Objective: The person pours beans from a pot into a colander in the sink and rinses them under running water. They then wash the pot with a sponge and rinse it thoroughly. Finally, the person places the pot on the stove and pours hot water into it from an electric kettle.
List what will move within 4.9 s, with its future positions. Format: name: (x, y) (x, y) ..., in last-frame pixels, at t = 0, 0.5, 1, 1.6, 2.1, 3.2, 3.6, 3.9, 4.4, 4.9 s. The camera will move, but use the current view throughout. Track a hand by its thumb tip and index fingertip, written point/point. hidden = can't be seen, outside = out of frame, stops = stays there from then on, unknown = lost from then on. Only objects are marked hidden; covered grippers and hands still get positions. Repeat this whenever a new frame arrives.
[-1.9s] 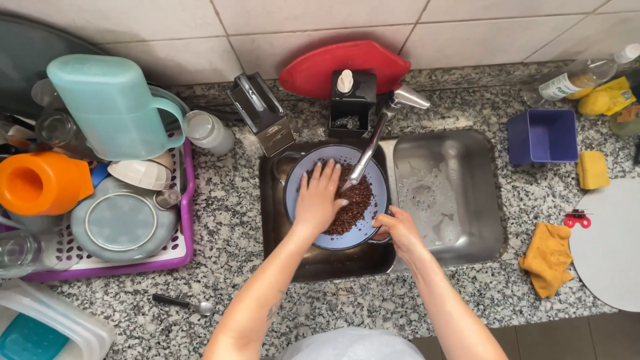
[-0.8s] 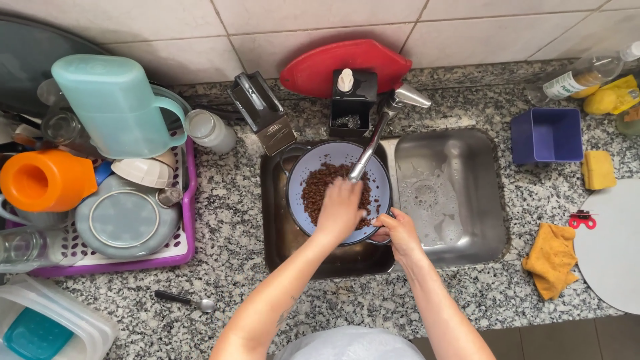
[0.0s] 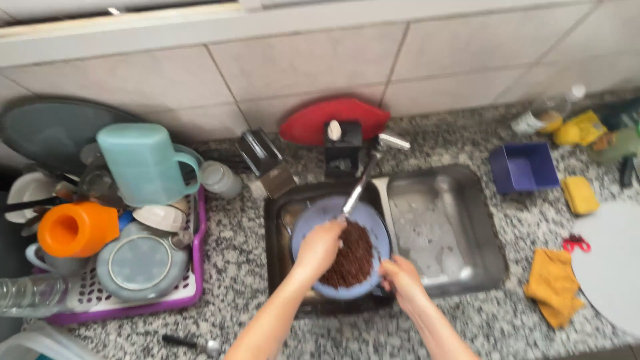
blue colander with beans: (341, 247) (341, 241) (337, 244) (343, 237) (341, 248) (345, 234) (349, 228) (336, 233) (338, 232) (341, 236)
left hand: (336, 241)/(345, 224) (320, 237)/(332, 221) (321, 250)/(324, 247) (308, 253)/(295, 223) (310, 272)/(290, 243) (317, 262)/(295, 232) (320, 254)/(302, 224) (308, 259)/(289, 230) (311, 254)/(292, 225) (302, 250)/(294, 220)
right hand: (380, 269)/(386, 270) (376, 264)/(377, 261) (378, 268)/(386, 251) (381, 256)/(384, 260) (381, 270)/(382, 262) (382, 256)/(378, 246) (387, 249)/(387, 237) (374, 253)/(383, 238) (377, 251)/(388, 235) (381, 246)/(381, 243)

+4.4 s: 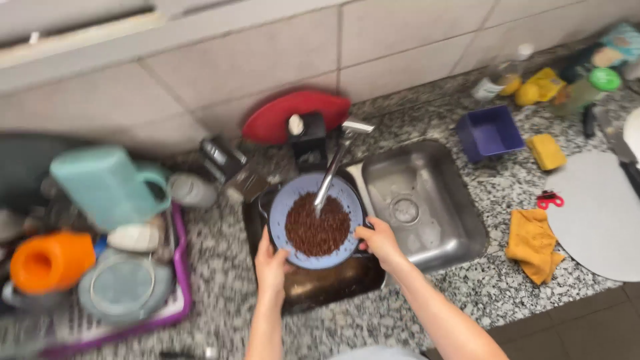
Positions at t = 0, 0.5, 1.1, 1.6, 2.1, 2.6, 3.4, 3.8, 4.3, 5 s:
blue colander with beans: (316, 221) (320, 224) (311, 236) (336, 223) (324, 241) (336, 234) (333, 230) (307, 229) (315, 240) (337, 218)
left hand: (289, 247)/(269, 221) (281, 244)/(271, 216) (274, 254)/(277, 231) (296, 237)/(283, 215) (279, 248)/(275, 228) (291, 237)/(285, 226) (288, 235)/(280, 222) (264, 231)/(258, 217) (273, 221)/(272, 215) (310, 232)/(315, 240)
right hand: (357, 234)/(367, 217) (361, 229)/(363, 226) (342, 249)/(361, 238) (365, 251)/(370, 222) (374, 223)/(374, 205) (376, 220)/(386, 202) (373, 216)/(380, 201) (353, 223)/(358, 205) (357, 241)/(361, 235) (378, 230)/(380, 228)

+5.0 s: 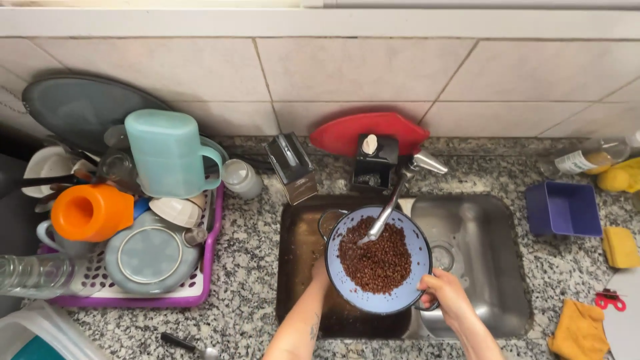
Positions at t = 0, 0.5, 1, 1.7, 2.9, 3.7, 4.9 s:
blue colander with beans: (378, 259) (364, 262) (368, 278) (368, 258) (355, 257) (373, 264) (351, 266)
left hand: (336, 258)/(338, 267) (326, 259)/(333, 263) (329, 287)/(314, 255) (331, 275)/(323, 241) (319, 282)/(302, 244) (330, 283)/(318, 250) (314, 263)/(299, 230)
right hand: (421, 286)/(424, 284) (405, 290)/(404, 275) (408, 305)/(412, 304) (401, 286)/(404, 283) (387, 296)/(388, 293) (390, 307)/(419, 293) (438, 212)/(453, 189)

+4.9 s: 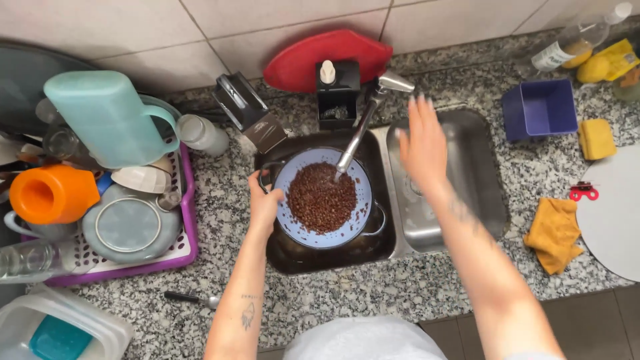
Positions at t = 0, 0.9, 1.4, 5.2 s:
blue colander with beans: (322, 198) (388, 213) (366, 223) outside
left hand: (284, 201)/(265, 172) (306, 190)/(311, 185) (316, 188)/(322, 181) unknown
right hand: (401, 128)/(413, 99) (418, 246)/(417, 247) (398, 246)/(394, 244) outside

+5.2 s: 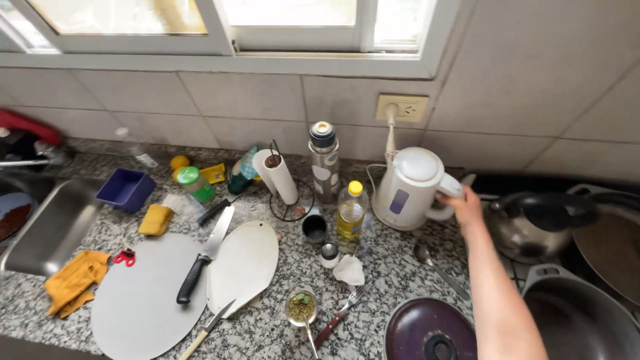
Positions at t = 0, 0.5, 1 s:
white electric kettle: (412, 190) (559, 223) outside
right hand: (436, 196)/(449, 184) (622, 260)/outside outside

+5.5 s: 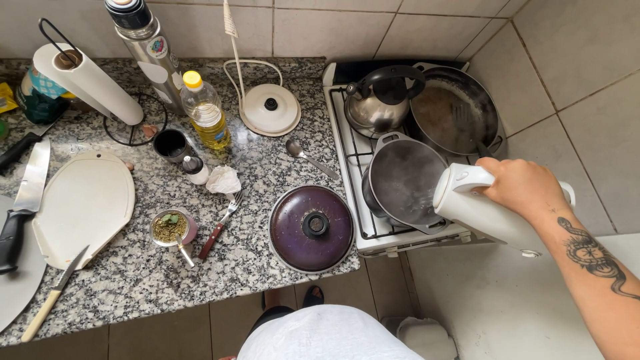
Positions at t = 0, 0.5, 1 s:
white electric kettle: (495, 210) (498, 223) (427, 136)
right hand: (481, 185)/(484, 180) (524, 204)/(544, 207) (473, 160)/(487, 140)

